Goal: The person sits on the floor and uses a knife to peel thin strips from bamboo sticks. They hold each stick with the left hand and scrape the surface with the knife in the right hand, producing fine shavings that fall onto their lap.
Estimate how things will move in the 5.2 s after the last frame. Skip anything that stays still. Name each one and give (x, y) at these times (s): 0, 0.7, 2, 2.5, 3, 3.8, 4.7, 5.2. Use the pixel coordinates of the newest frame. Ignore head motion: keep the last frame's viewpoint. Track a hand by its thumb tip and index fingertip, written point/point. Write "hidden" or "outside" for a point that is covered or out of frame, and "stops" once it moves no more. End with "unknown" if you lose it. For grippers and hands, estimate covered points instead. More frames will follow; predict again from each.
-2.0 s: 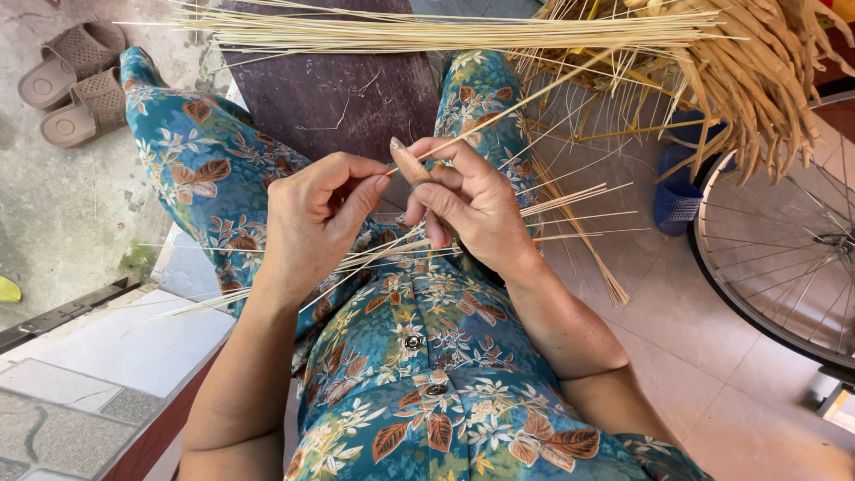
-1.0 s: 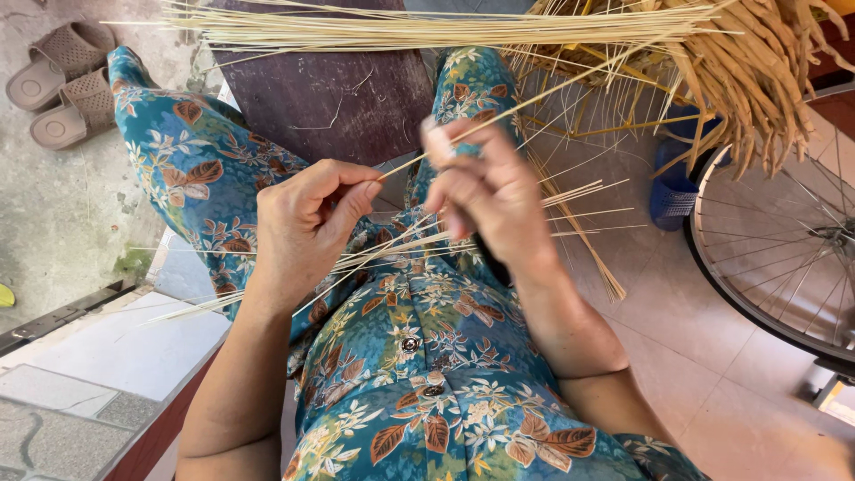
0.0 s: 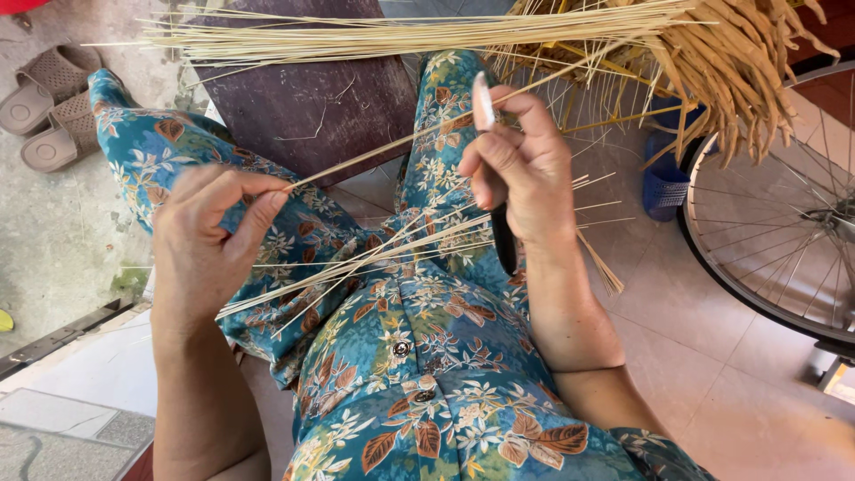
black-handled knife: (494, 176) (467, 193) (494, 182) (507, 176) (581, 152) (622, 152) (483, 201) (482, 204)
thin bamboo stick: (434, 128) (425, 137) (460, 124) (440, 135) (394, 147) (391, 241) hidden hidden
left hand: (290, 186)/(280, 175) (320, 188)/(320, 178) (307, 188)/(307, 178) (310, 194)/(312, 184) (260, 205)/(261, 192) (400, 234)/(397, 217) (452, 43)/(445, 46) (496, 56)/(497, 48)
right hand: (484, 132)/(484, 99) (448, 152)/(443, 122) (478, 145)/(481, 105) (497, 133)/(497, 98) (597, 98)/(595, 76) (654, 97)/(656, 81) (482, 137)/(465, 119) (482, 143)/(467, 127)

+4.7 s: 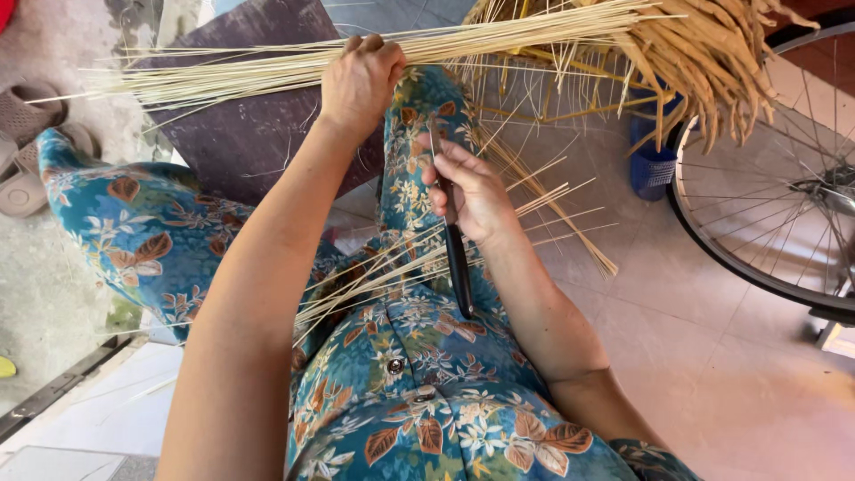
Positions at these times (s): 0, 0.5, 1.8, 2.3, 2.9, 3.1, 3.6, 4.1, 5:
black-handled knife: (450, 220) (450, 223) (420, 237) (404, 240) (455, 212) (472, 204) (501, 187) (442, 224) (422, 235)
thin bamboo stick: hidden hidden (351, 188) (339, 222) (343, 224) (335, 228) (327, 233) (310, 223) (327, 233)
left hand: (401, 63)/(395, 67) (450, 69)/(449, 61) (354, 192)/(346, 184) (323, 240)/(320, 229) (293, 261)/(293, 249) (279, 266)/(277, 255) (263, 275)/(265, 263) (278, 244)/(279, 240) (288, 263)/(289, 253)
right hand: (440, 158)/(422, 141) (442, 163)/(425, 147) (400, 208)/(391, 151) (383, 214)/(371, 173) (445, 180)/(432, 150) (465, 169)/(450, 138) (506, 145)/(491, 118) (424, 193)/(412, 136) (404, 199)/(390, 171)

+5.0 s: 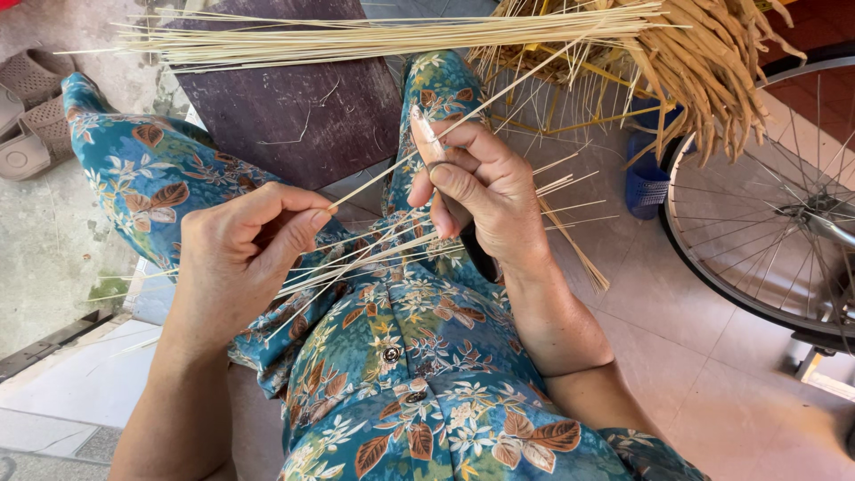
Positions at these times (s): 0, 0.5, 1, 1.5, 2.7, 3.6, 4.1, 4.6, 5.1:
black-handled knife: (453, 200) (492, 178) (527, 160) (597, 158) (434, 198) (449, 188) (457, 181) (464, 186) (439, 196)
thin bamboo stick: (361, 188) (357, 190) (348, 191) (285, 165) (359, 178) (357, 171) (355, 175) (354, 177) (362, 176)
left hand: (320, 214)/(322, 205) (301, 220)/(303, 212) (290, 222)/(291, 211) (243, 203)/(247, 195) (330, 199)/(327, 192) (335, 189)/(338, 177) (324, 194)/(321, 189) (333, 191)/(334, 182) (349, 188)/(345, 181)
right hand: (439, 162)/(428, 135) (485, 142)/(473, 112) (530, 115)/(519, 89) (630, 106)/(640, 74) (418, 170)/(407, 141) (428, 154)/(423, 127) (441, 145)/(434, 122) (450, 157)/(444, 104) (421, 166)/(417, 130)

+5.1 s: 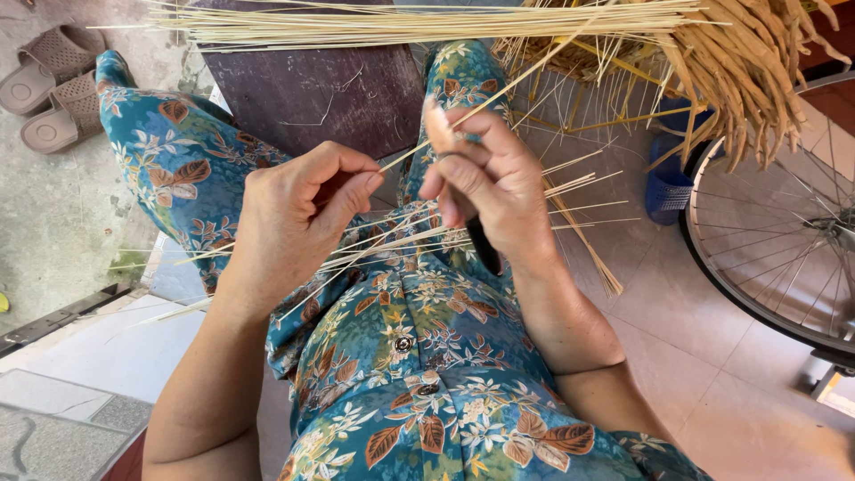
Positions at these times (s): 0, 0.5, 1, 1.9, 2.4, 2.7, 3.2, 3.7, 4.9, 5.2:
black-handled knife: (462, 191) (500, 176) (441, 197) (524, 162) (572, 145) (613, 138) (653, 147) (473, 206) (507, 173) (482, 185)
thin bamboo stick: (387, 167) (390, 162) (393, 166) (411, 160) (446, 139) (474, 135) (346, 118) (395, 159) (385, 179) (385, 171)
left hand: (375, 178)/(371, 171) (376, 174)/(375, 166) (376, 178)/(374, 168) (341, 200)/(343, 189) (299, 200)/(301, 192) (265, 216)/(266, 203) (264, 183)/(266, 178) (379, 179)/(390, 165) (355, 198)/(361, 189) (362, 186)/(367, 172)
right hand: (446, 159)/(444, 123) (490, 143)/(492, 103) (423, 172)/(419, 138) (523, 122)/(519, 96) (581, 102)/(580, 72) (637, 90)/(635, 71) (679, 84)/(694, 70) (458, 182)/(447, 129) (499, 145)/(501, 94) (461, 154)/(459, 112)

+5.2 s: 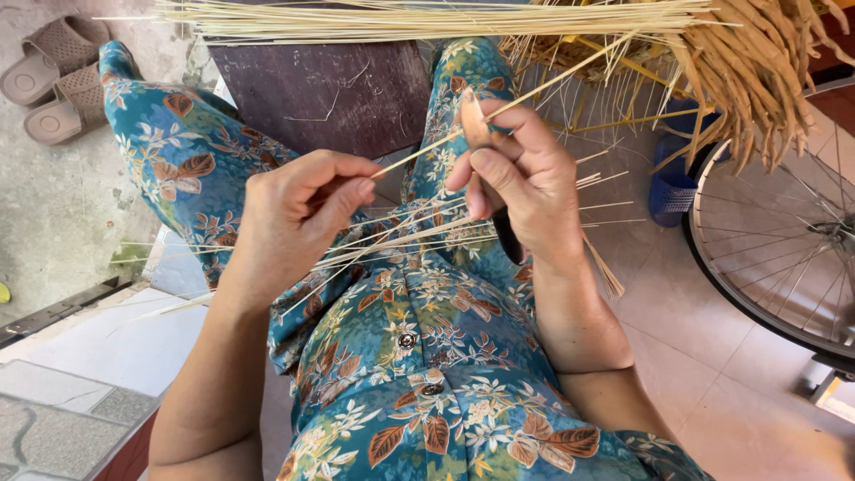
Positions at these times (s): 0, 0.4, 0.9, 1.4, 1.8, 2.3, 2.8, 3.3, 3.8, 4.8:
black-handled knife: (492, 182) (460, 192) (548, 149) (457, 196) (484, 177) (461, 193) (531, 148) (575, 140) (474, 178) (661, 148)
thin bamboo stick: (394, 166) (396, 165) (393, 172) (399, 163) (393, 171) (394, 175) (405, 150) (421, 128) (403, 152) (394, 174)
left hand: (370, 180)/(375, 166) (374, 182)/(375, 171) (354, 195)/(355, 182) (375, 175)/(377, 170) (371, 186)/(375, 180) (371, 194)/(372, 186) (281, 215)/(284, 207) (129, 231)/(133, 230) (367, 188)/(365, 149) (389, 188)/(398, 172)
right hand: (471, 150)/(470, 107) (443, 167)/(438, 128) (543, 114)/(548, 71) (438, 170)/(432, 131) (468, 150)/(464, 114) (438, 169)/(431, 132) (529, 104)/(525, 81) (586, 93)/(585, 68) (460, 144)/(449, 120) (709, 98)/(722, 78)

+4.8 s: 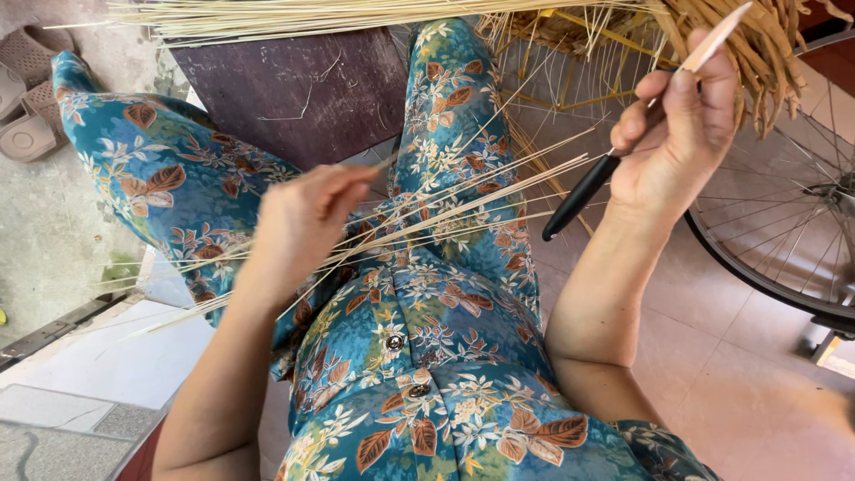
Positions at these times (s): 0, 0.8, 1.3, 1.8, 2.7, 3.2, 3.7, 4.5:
black-handled knife: (641, 127) (437, 181) (443, 182) (440, 184) (446, 187) (452, 178) (478, 155) (620, 121)
thin bamboo stick: hidden hidden hidden hidden outside (323, 146) (364, 149) (324, 176)
left hand: (363, 189)/(371, 171) (356, 140)/(348, 116) outside outside outside (313, 156)/(310, 144) (329, 180)/(326, 168) (261, 209)/(261, 198)
right hand: (687, 72)/(699, 49) (412, 124)/(396, 111) (423, 130)/(411, 115) (421, 135)/(404, 125) (422, 135)/(409, 117) (431, 141)/(424, 81) (465, 110)/(459, 79) (649, 64)/(651, 38)

